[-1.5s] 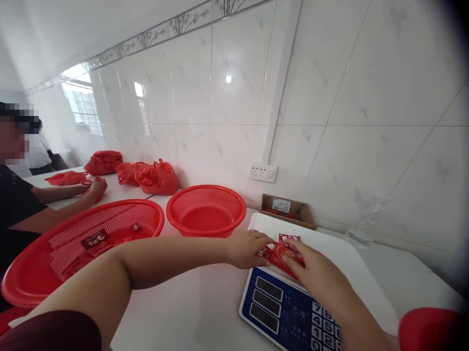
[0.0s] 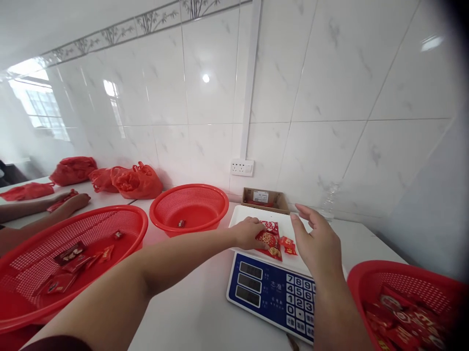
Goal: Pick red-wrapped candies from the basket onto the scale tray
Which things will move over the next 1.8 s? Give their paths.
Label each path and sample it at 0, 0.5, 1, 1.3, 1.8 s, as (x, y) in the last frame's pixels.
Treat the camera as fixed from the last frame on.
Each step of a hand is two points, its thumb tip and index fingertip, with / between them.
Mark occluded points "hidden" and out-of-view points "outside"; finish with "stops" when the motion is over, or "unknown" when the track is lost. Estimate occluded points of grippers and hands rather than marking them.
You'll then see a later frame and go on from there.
red packet with round gold emblem: (269, 244) (216, 208) (198, 219) (187, 226) (187, 226)
red and white patterned packet: (270, 227) (270, 227) (270, 227) (275, 229) (254, 235)
small orange-red candy with gold lettering: (287, 242) (284, 241) (282, 240) (285, 235) (276, 229)
left hand: (270, 252)/(265, 236) (217, 214)/(219, 207) (226, 211)/(225, 203) (278, 235)/(280, 225) (275, 230)/(271, 227)
right hand: (293, 216)/(292, 207) (285, 234)/(276, 224) (288, 241)/(276, 231) (292, 240)/(279, 228) (283, 222)/(278, 212)

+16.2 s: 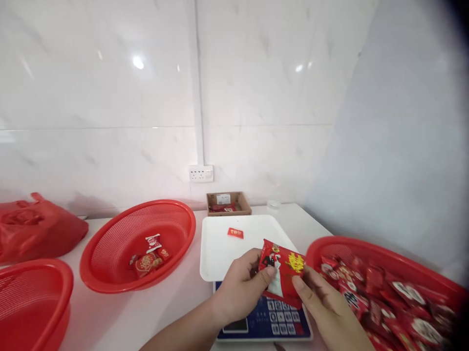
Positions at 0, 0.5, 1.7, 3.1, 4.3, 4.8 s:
red packet with bride and groom picture: (281, 270) (241, 230) (247, 235) (244, 234) (243, 244) (245, 244)
left hand: (279, 268)/(281, 265) (242, 232)/(246, 227) (240, 227)/(245, 229) (240, 226)/(241, 227) (233, 220)/(243, 224) (234, 218)/(245, 231)
right hand: (291, 270)/(280, 261) (245, 227)/(242, 224) (250, 236)/(249, 236) (247, 232)/(245, 232) (245, 229)/(242, 228) (249, 227)/(247, 226)

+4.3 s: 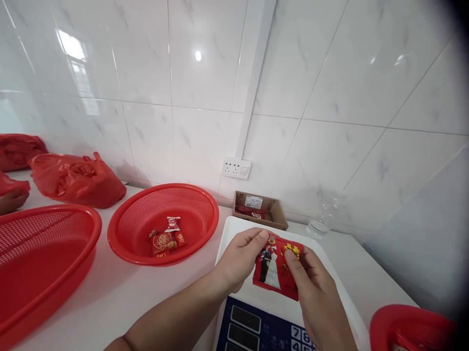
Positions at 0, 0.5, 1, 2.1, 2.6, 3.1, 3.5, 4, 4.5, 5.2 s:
red packet with bride and groom picture: (279, 265) (282, 266) (254, 243) (297, 254) (291, 260) (283, 261) (284, 264) (284, 269) (280, 261) (291, 253)
left hand: (272, 230)/(282, 239) (274, 228)/(284, 249) (270, 236)/(271, 241) (304, 279)/(300, 244) (300, 263)/(294, 245) (282, 238)/(286, 249) (282, 239)/(289, 247) (275, 232)/(283, 243) (270, 227)/(279, 236) (295, 260)/(289, 235)
right hand: (286, 247)/(278, 243) (292, 246)/(284, 242) (287, 249)/(279, 235) (307, 249)/(306, 259) (316, 252)/(306, 246) (294, 248)/(287, 244) (294, 247)/(290, 241) (294, 247)/(290, 244) (290, 249)/(284, 245) (300, 246)/(290, 240)

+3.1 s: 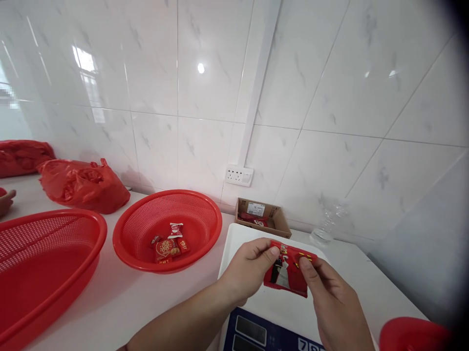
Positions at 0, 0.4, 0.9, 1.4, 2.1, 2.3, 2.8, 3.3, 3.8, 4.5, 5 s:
red packet with bride and groom picture: (288, 268) (289, 271) (289, 276) (285, 268) (295, 260) (296, 259) (295, 258) (297, 259) (298, 260) (282, 256) (274, 248)
left hand: (287, 244)/(291, 256) (286, 245)/(293, 254) (280, 239)/(287, 250) (275, 234)/(283, 243) (299, 267)/(293, 242) (296, 269)/(292, 245) (293, 267)/(289, 245) (299, 275)/(291, 249) (297, 279)/(292, 248) (299, 266)/(286, 246) (292, 257)/(281, 242)
right hand: (298, 255)/(291, 252) (298, 254)/(294, 249) (298, 254)/(294, 252) (295, 257)/(288, 252) (304, 253)/(293, 247) (304, 255)/(294, 247) (304, 257)/(297, 262) (318, 255)/(305, 255) (313, 256)/(303, 254) (299, 258)/(290, 253) (290, 267)/(286, 250)

